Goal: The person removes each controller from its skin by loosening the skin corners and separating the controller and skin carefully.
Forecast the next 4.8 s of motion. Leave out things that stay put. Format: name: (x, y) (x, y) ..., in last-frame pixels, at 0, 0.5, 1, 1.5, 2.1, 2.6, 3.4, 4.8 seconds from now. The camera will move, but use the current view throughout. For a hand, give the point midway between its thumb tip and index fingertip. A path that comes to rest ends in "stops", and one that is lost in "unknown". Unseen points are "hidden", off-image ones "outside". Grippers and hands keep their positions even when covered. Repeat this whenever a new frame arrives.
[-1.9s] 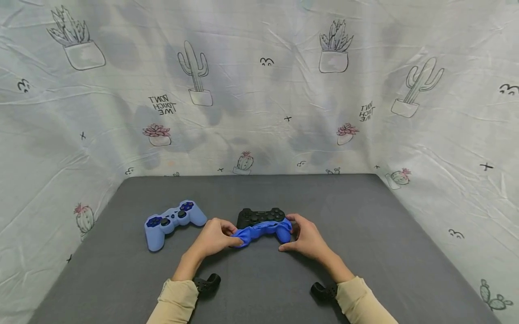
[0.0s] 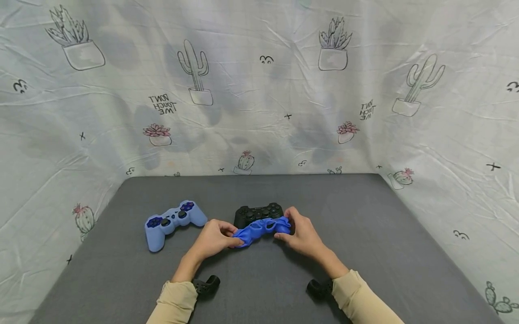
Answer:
blue silicone controller skin: (262, 228) (263, 230) (264, 231) (264, 233) (264, 234) (264, 236) (264, 238) (274, 242)
left hand: (238, 241) (239, 243) (240, 243) (239, 244) (240, 243) (240, 243) (240, 243) (252, 237)
right hand: (277, 230) (277, 232) (279, 232) (280, 235) (280, 237) (281, 240) (279, 244) (285, 246)

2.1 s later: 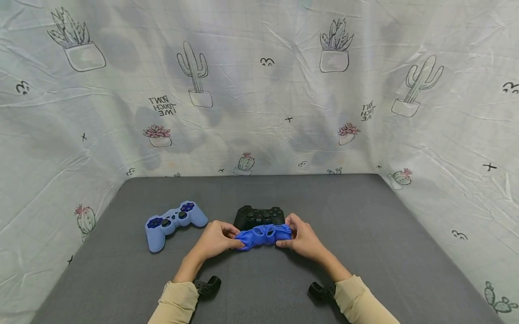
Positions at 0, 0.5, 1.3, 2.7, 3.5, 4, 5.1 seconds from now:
blue silicone controller skin: (264, 235) (264, 236) (263, 239) (273, 243) (269, 248) stops
left hand: (239, 244) (239, 244) (239, 244) (252, 237) (247, 244) (243, 244) (242, 246)
right hand: (280, 238) (280, 240) (278, 245) (285, 247) stops

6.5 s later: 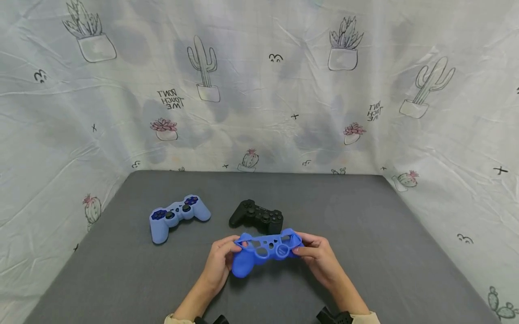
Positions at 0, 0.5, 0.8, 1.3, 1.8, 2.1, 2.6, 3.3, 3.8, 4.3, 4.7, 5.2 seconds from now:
left hand: (242, 247) (241, 237) (248, 241) (243, 236) (241, 235) (241, 236) (242, 236) (240, 236) (238, 235) (237, 235) (240, 236) (244, 234)

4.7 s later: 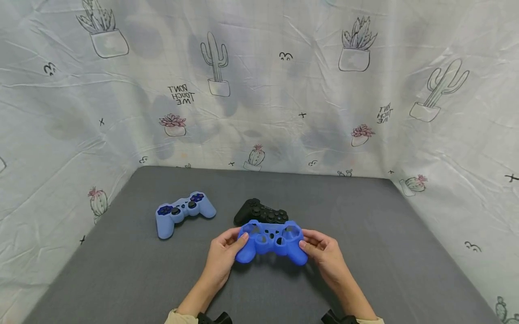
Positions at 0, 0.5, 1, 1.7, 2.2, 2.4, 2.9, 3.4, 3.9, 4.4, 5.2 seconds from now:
blue silicone controller skin: (271, 240) (275, 239) (293, 231) (324, 222) (329, 212) (329, 208) (331, 205) (331, 207) stops
left hand: (246, 234) (249, 232) (270, 230) (300, 220) (304, 210) (305, 206) (308, 203) (305, 206) (306, 206) (305, 214) (243, 220)
right hand: (297, 240) (299, 238) (315, 229) (346, 223) (352, 212) (352, 209) (352, 208) (353, 209) (354, 210) (360, 217) (337, 231)

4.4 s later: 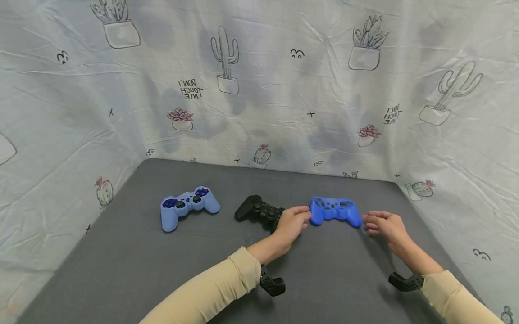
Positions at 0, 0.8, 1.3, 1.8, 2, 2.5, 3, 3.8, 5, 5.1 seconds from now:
black game controller: (263, 212) (263, 212) (263, 212) (263, 212) (263, 212) (266, 215) (266, 215) (267, 214) (281, 199) (280, 197)
left hand: (310, 212) (248, 216) (230, 211) (232, 206) (233, 205) (240, 213) (240, 214) (240, 213) (256, 200) (256, 199)
right hand: (365, 218) (342, 230) (321, 235) (302, 225) (298, 225) (288, 225) (287, 226) (289, 225) (303, 202) (302, 201)

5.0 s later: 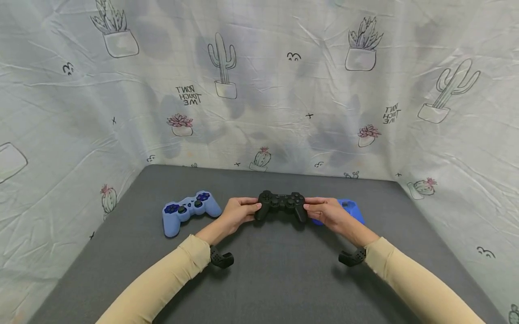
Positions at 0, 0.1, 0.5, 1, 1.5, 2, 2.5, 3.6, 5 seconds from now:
left hand: (257, 203) (257, 202) (255, 201) (256, 203) (257, 203) (256, 203) (253, 207) (185, 212) (151, 223)
right hand: (304, 204) (303, 203) (298, 204) (298, 204) (298, 203) (299, 204) (303, 205) (283, 212) (235, 200)

